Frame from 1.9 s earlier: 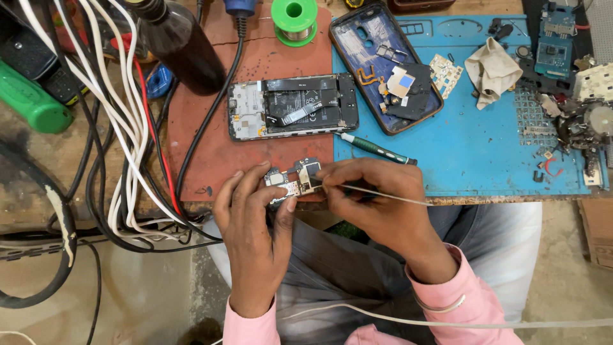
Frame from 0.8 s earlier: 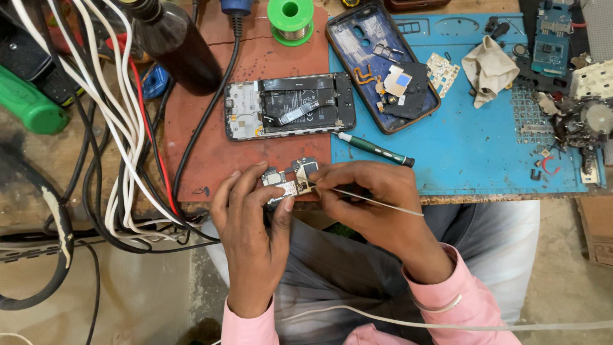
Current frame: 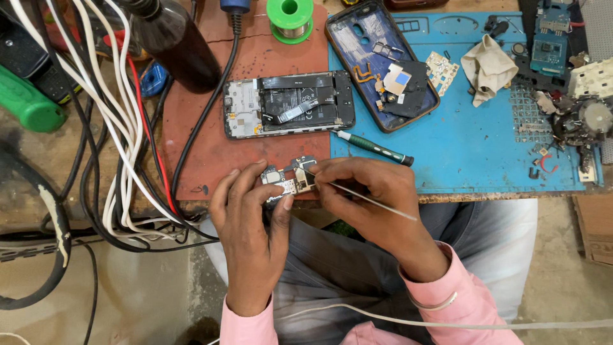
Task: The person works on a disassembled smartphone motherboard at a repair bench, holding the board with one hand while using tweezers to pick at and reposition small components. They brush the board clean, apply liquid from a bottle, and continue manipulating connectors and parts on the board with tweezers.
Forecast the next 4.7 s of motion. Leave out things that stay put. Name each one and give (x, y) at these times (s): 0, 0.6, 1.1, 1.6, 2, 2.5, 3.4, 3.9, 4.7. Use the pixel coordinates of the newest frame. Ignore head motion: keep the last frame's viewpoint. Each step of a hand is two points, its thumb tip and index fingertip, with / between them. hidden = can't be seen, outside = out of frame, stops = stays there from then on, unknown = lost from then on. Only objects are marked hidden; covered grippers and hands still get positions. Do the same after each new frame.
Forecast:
right hand: (323, 187)/(323, 177) (323, 188)/(325, 180) (321, 189)/(323, 181) (322, 190)/(323, 182) (322, 192)/(324, 184) (322, 193)/(323, 185) (322, 193)/(324, 185) (323, 191)/(325, 184) (327, 200)/(331, 188)

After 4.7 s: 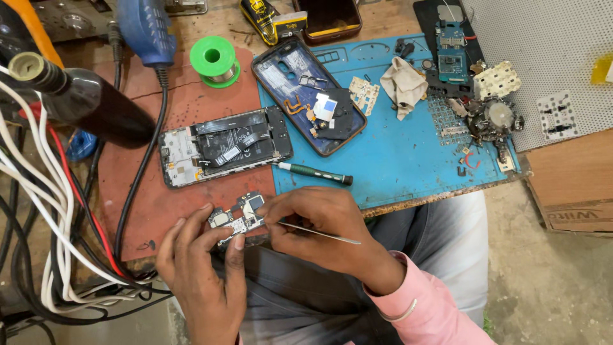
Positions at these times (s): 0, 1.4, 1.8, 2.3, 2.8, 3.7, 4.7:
small phone motherboard: (238, 217) (251, 218) (260, 212) (243, 215) stops
metal tweezers: (306, 229) (316, 232) (318, 228) (314, 229) (305, 235) (300, 242) (284, 180)
left hand: (242, 239)/(225, 229) (260, 242)/(219, 235) (172, 252)/(128, 241) (245, 243)/(211, 218) (251, 242)/(212, 223) (250, 240)/(210, 223) (249, 246)/(210, 227)
right hand: (273, 231)/(273, 219) (287, 236)/(292, 225) (288, 229)/(293, 219) (277, 227)/(280, 216) (270, 226)/(274, 215) (271, 234)/(266, 221) (299, 218)/(277, 180)

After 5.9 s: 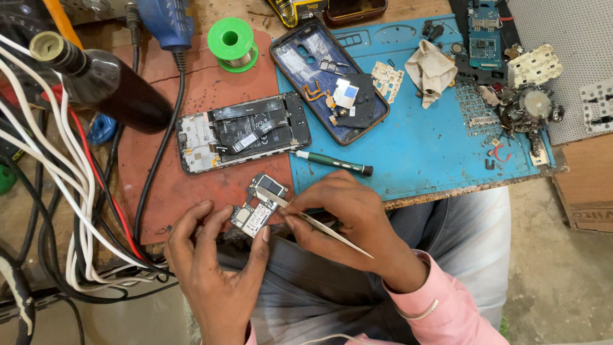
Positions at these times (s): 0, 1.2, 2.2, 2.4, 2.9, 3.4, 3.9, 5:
metal tweezers: (315, 222) (319, 229) (321, 232) (323, 232) (325, 227) (333, 200) (335, 211) (325, 219)
right hand: (291, 225)/(288, 208) (294, 227)/(290, 215) (298, 228)/(295, 219) (299, 227)/(297, 217) (298, 225)/(299, 215) (298, 200)/(298, 188) (304, 212)/(297, 192) (294, 218)/(290, 205)

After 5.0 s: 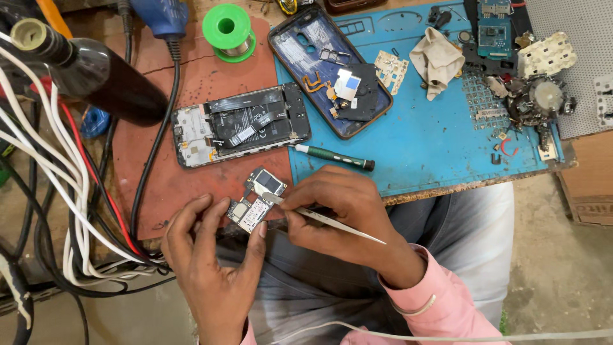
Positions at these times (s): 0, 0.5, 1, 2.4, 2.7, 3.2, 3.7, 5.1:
metal tweezers: (324, 219) (317, 222) (314, 222) (308, 215) (307, 215) (309, 215) (316, 218) (328, 211)
right hand: (292, 218)/(288, 204) (283, 220)/(281, 206) (283, 219)/(280, 209) (278, 212)/(276, 198) (278, 213)/(276, 199) (278, 213)/(276, 199) (277, 214)/(275, 200) (293, 205)/(289, 191)

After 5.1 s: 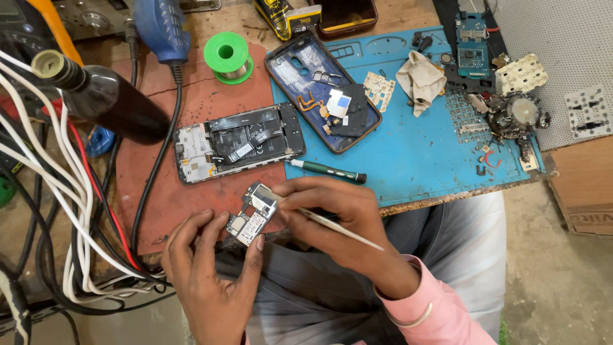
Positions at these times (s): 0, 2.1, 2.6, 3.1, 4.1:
small phone motherboard: (255, 214) (255, 204) (253, 208) (235, 222) (241, 220)
metal tweezers: (325, 221) (381, 138) stops
left hand: (256, 240)/(225, 216) (260, 232)/(226, 207) (255, 237)/(221, 213) (236, 253)/(201, 224) (245, 249)/(209, 226)

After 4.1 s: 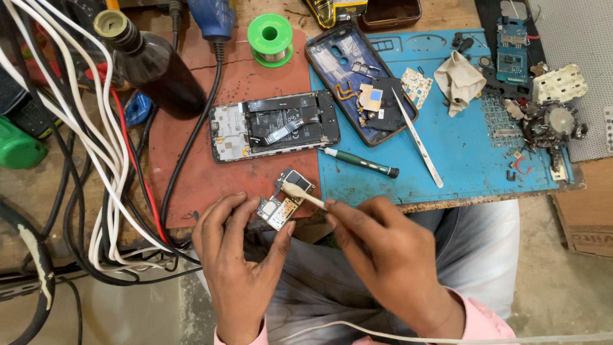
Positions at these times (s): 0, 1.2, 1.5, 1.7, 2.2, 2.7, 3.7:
cream toothbrush: (330, 208) (323, 217) (310, 229) (309, 234) (307, 229) (313, 215) (326, 206)
right hand: (333, 235)/(328, 210) (337, 228)/(329, 208) (323, 234)/(310, 209) (326, 237)/(316, 215) (316, 233)/(305, 210) (321, 236)/(310, 213) (325, 233)/(321, 213)

